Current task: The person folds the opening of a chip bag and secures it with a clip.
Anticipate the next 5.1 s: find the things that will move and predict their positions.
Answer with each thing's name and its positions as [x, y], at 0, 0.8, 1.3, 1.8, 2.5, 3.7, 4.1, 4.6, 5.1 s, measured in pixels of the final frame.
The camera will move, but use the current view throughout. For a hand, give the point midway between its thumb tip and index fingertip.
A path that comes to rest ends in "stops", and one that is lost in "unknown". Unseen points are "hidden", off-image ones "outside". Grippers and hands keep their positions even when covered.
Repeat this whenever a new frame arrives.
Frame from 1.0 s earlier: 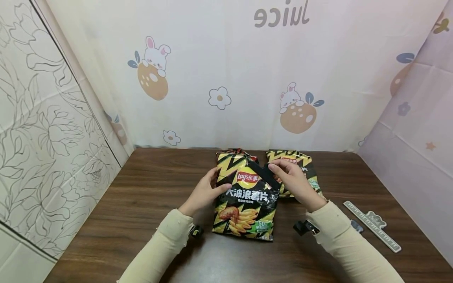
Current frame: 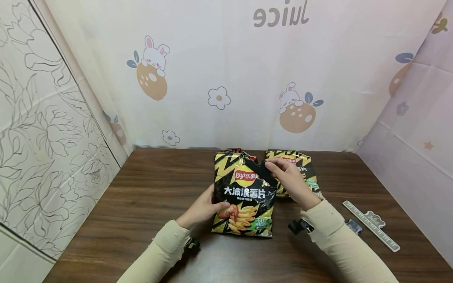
yellow and black chip bag with black clip: [244, 195] [242, 195] [241, 194] [240, 194] [236, 194] [218, 191] [210, 191] [201, 188] [193, 185]
left hand: [234, 193] [229, 190] [229, 189] [230, 189] [227, 191] [209, 192] [199, 190] [189, 187] [181, 185]
right hand: [272, 162] [275, 164] [275, 177] [273, 189] [262, 195] [243, 193] [235, 191] [225, 189] [218, 186]

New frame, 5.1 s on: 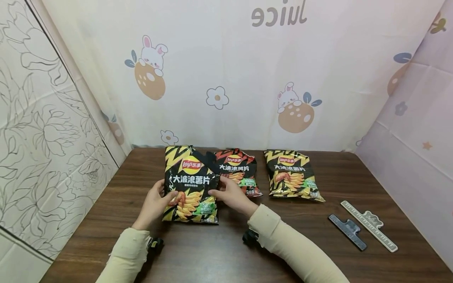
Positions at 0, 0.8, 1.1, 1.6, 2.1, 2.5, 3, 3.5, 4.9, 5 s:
yellow and black chip bag with black clip: [191, 185] [183, 179] [182, 177] [181, 174] [181, 171] [181, 170] [181, 171] [181, 173] stops
left hand: [179, 185] [171, 180] [170, 178] [168, 174] stops
right hand: [215, 186] [209, 178] [208, 175] [208, 168] [208, 167] [208, 167] [208, 168] [206, 171] stops

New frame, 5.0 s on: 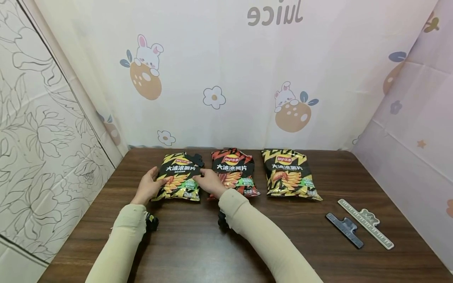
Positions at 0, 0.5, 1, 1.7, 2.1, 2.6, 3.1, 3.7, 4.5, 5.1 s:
left hand: [166, 173] [172, 166] [193, 166] [208, 167] [216, 168] [218, 170] [220, 171] stops
right hand: [203, 173] [212, 165] [227, 162] [259, 163] [265, 165] [265, 167] [263, 168] [258, 171] stops

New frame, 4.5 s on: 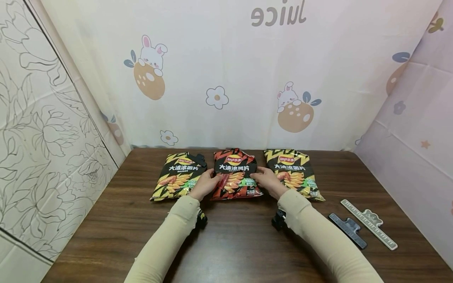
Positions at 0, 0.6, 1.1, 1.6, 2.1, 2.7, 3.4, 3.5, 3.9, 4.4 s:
right hand: [261, 171] [261, 171] [263, 171] [265, 168] [264, 169] [264, 171] [266, 172] [266, 173] [267, 175] [270, 179]

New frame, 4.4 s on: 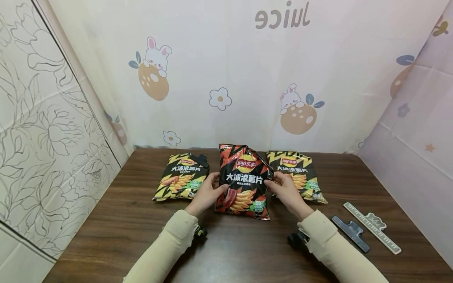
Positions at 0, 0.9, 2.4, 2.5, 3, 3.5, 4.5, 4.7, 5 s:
left hand: [232, 179] [236, 185] [235, 191] [235, 191] [235, 192] [235, 193] [233, 191] [231, 189] [227, 180]
right hand: [272, 181] [275, 184] [280, 176] stops

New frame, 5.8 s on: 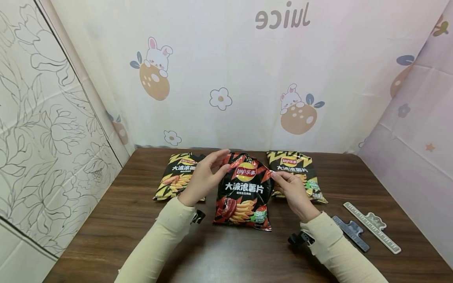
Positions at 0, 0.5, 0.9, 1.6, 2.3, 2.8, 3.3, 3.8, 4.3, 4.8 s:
left hand: [237, 158] [252, 152] [261, 151] [262, 160] [262, 160] [262, 160] [261, 160] [260, 160] stops

